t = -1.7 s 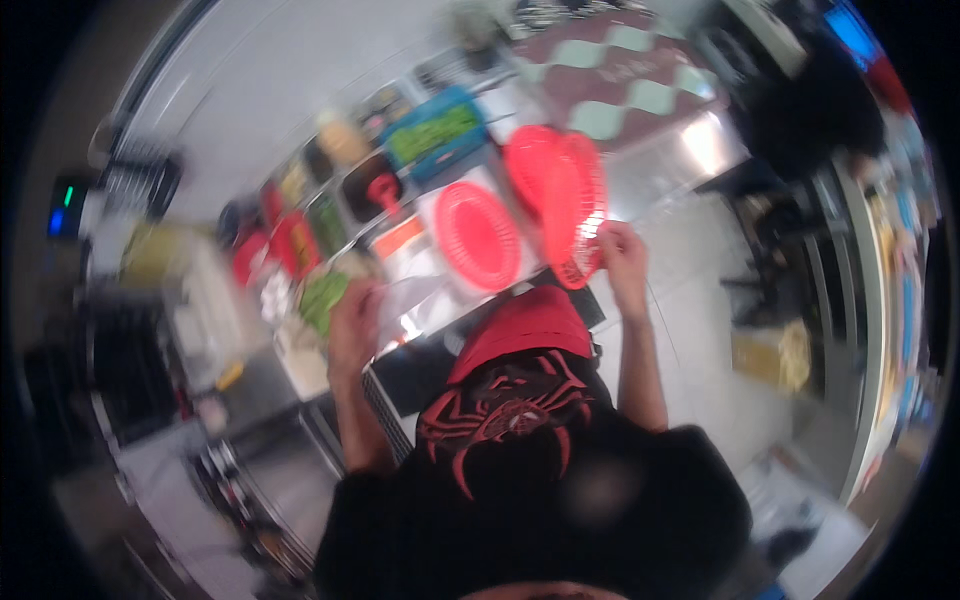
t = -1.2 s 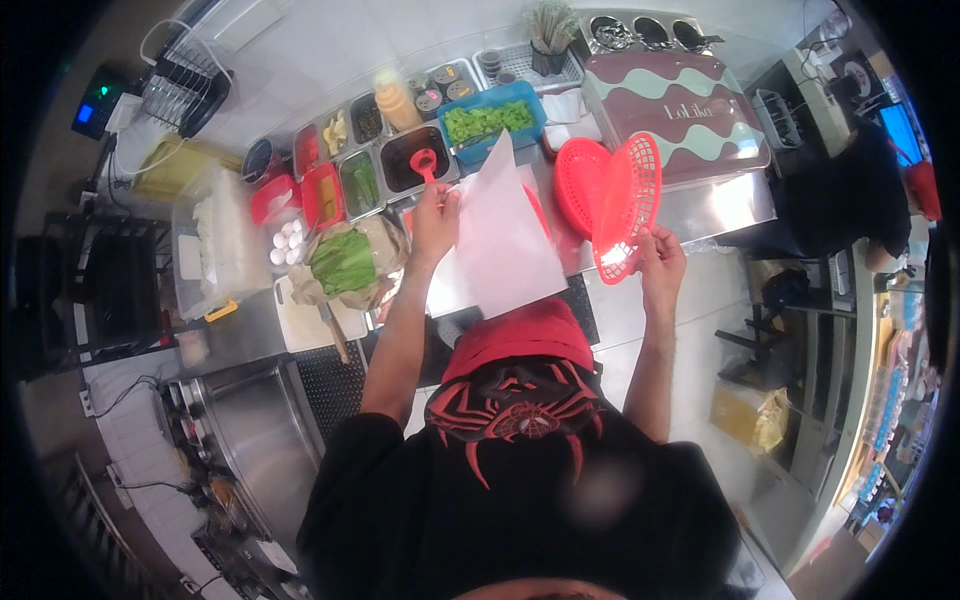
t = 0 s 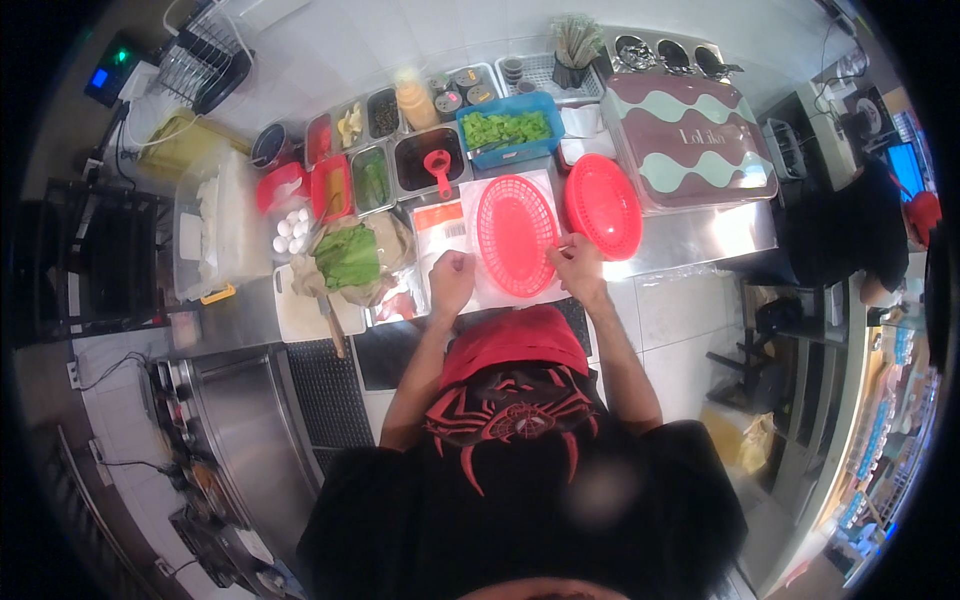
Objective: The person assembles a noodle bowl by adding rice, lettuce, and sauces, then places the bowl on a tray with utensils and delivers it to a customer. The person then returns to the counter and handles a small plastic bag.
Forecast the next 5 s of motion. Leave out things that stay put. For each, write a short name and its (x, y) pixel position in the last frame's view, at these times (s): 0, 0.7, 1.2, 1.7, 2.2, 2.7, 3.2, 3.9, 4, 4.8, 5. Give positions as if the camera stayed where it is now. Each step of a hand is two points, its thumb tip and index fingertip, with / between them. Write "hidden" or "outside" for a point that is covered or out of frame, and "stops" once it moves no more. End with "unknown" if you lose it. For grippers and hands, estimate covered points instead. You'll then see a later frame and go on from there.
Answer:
left hand: (470, 254)/(467, 260) (473, 311)/(471, 296) (472, 317)/(472, 298) (466, 307)/(467, 297) (423, 317)/(430, 320) (436, 301)/(445, 303) stops
right hand: (550, 250)/(561, 249) (504, 263)/(509, 255) (498, 323)/(505, 329) (478, 320)/(478, 308) (453, 308)/(455, 299) stops

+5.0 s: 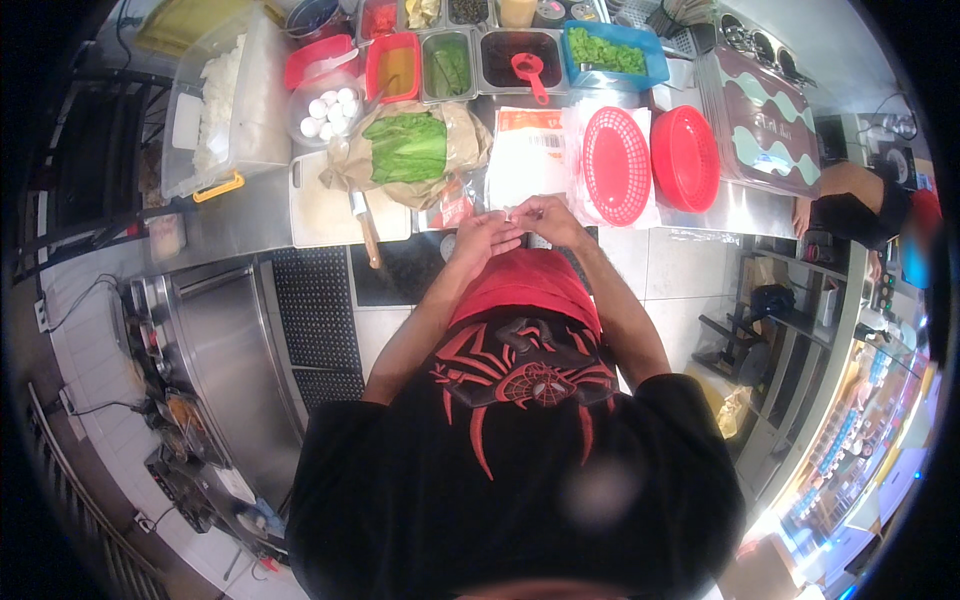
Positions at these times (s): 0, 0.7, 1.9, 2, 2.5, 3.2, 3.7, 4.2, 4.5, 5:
left hand: (501, 213)/(510, 218) (497, 217)/(504, 219) (502, 218)/(506, 219) (501, 219)/(506, 219) (502, 218)/(506, 219) (517, 212)/(516, 205) stops
right hand: (516, 221)/(515, 218) (513, 225)/(511, 217) (511, 223)/(509, 218) (511, 223)/(509, 218) (511, 219)/(510, 217) (528, 203)/(526, 202) stops

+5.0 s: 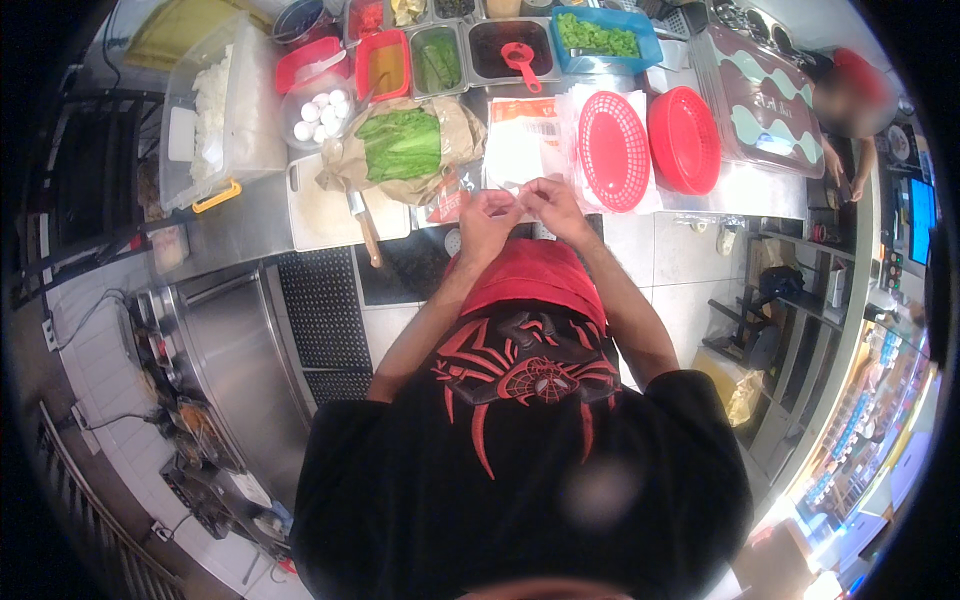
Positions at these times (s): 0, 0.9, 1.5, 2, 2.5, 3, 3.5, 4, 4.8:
white liner paper sheet: (516, 178) (520, 190) (603, 149) (580, 198) (561, 207) (563, 210) (551, 208) (529, 201) (543, 211)
left hand: (516, 205)/(506, 198) (509, 212)/(510, 202) (496, 217)/(488, 208) (589, 182)/(587, 159) (573, 188)/(568, 165) (574, 195)/(563, 170) (531, 180)/(527, 166) (517, 181)/(524, 159) (521, 187)/(536, 172)
right hand: (522, 196)/(520, 197) (539, 184)/(537, 184) (677, 122)/(658, 119) (612, 157)/(602, 154) (585, 166)/(575, 161) (579, 173)/(571, 166) (565, 176)/(570, 142) (536, 173)/(534, 170) (560, 182)/(549, 181)

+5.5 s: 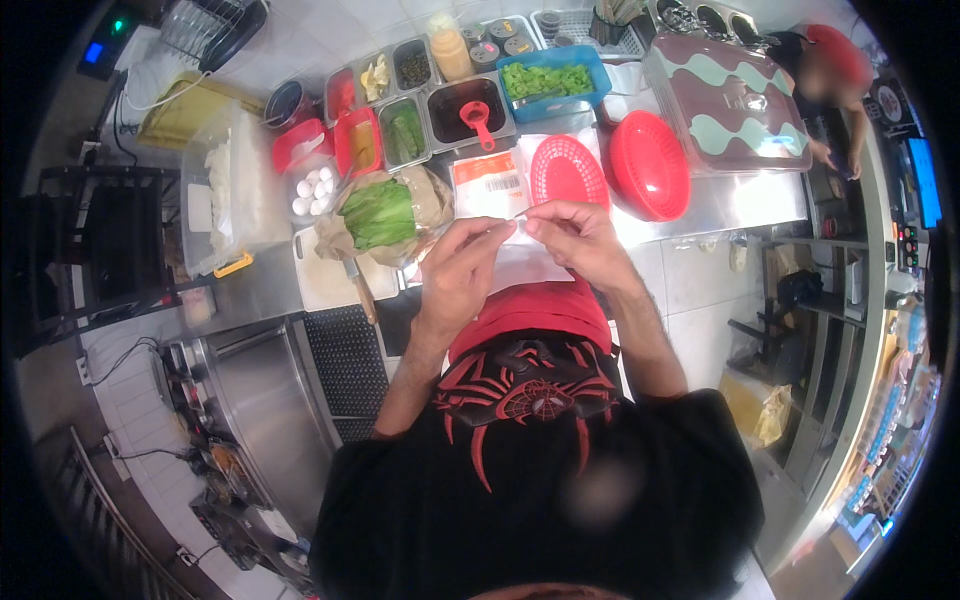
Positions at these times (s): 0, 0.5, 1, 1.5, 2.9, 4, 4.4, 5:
white liner paper sheet: (526, 259) (631, 246) (666, 248) (649, 230) (636, 238) (608, 195) (610, 187) (610, 187)
white liner paper sheet: hidden hidden hidden hidden hidden (453, 263) (455, 267) (511, 275)
left hand: (494, 239)/(510, 224) (553, 233)/(569, 216) (576, 230)/(587, 211) (564, 223)/(575, 206) (568, 228)/(573, 213) (373, 250)/(368, 237) (377, 231)/(368, 217) (534, 218)/(518, 235)
right hand: (530, 227)/(523, 223) (578, 219)/(567, 212) (598, 217)/(588, 209) (589, 209)/(578, 203) (583, 217)/(575, 222) (615, 158)/(621, 155) (638, 202)/(644, 199) (640, 203)/(647, 201)

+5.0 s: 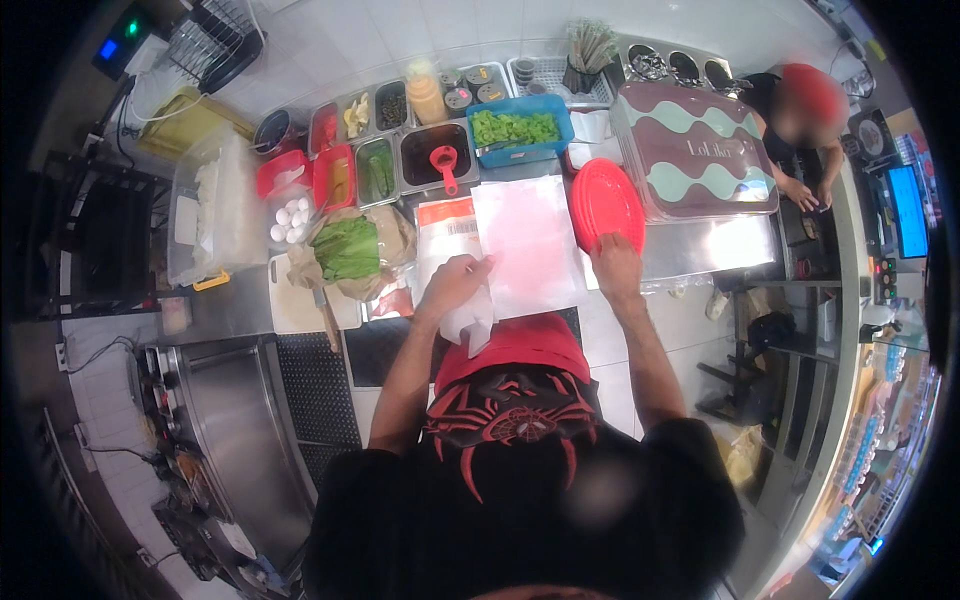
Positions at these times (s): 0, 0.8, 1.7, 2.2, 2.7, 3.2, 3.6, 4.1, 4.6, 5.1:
red oval plastic basket: (607, 207) (533, 238) (526, 230) (531, 222) hidden hidden hidden hidden hidden hidden
red oval plastic basket: hidden (607, 212) (607, 212) (607, 212) (607, 212) (607, 210) (608, 214) (571, 212) (527, 224) (520, 242)
white liner paper sheet: (466, 315) (468, 304) (423, 310) (481, 285) (521, 234) stops
left hand: (491, 262)/(476, 277) (485, 249)/(481, 255) (396, 266)/(396, 279) (469, 185)/(471, 182) (451, 267)/(443, 265) (456, 312)/(451, 301) (461, 292)/(452, 282) (485, 257)/(482, 266) (463, 258)/(461, 263) (561, 274)/(554, 277)
right hand: (596, 249)/(604, 248) (522, 285)/(523, 280) (490, 262)/(508, 240) (505, 268)/(508, 249) (549, 240)/(562, 238) (602, 241)/(617, 234) (599, 256)/(607, 255) (556, 277)/(560, 274) (491, 265)/(501, 252) (576, 352)/(581, 349)

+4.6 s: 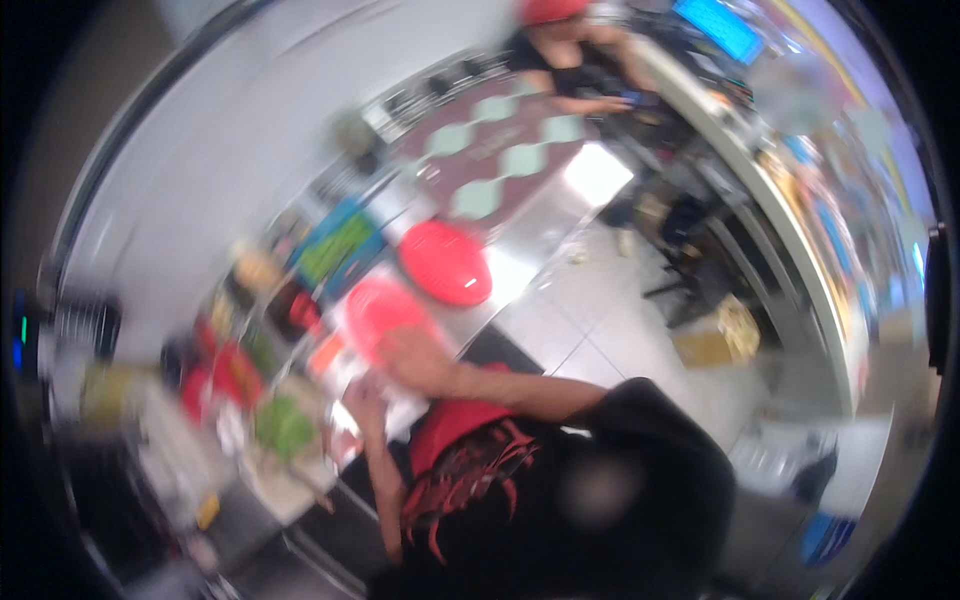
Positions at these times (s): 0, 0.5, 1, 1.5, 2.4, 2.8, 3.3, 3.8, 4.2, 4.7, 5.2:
red oval plastic basket: (390, 322) (401, 340) stops
small black pager: hidden hidden hidden hidden hidden hidden (851, 291) (853, 353) (853, 364) (814, 320) hidden
left hand: (369, 377)/(372, 381) (437, 346)/(435, 350) (551, 404)/(542, 414) (653, 394)/(647, 397) (738, 334)/(737, 337) (755, 382)/(750, 384) (760, 398)/(755, 398) (764, 391)/(761, 392) (764, 380)/(762, 382) (723, 436)/(720, 439) (691, 424)/(688, 427)
right hand: (387, 372)/(389, 356) (504, 389)/(510, 382) (638, 460)/(639, 460) (709, 453)/(706, 456) (847, 336)/(845, 336) (855, 312)/(850, 311) (853, 293)/(845, 293) (854, 351)/(851, 350) (851, 362)/(850, 361) (813, 331)/(813, 322) (786, 234)/(783, 223)

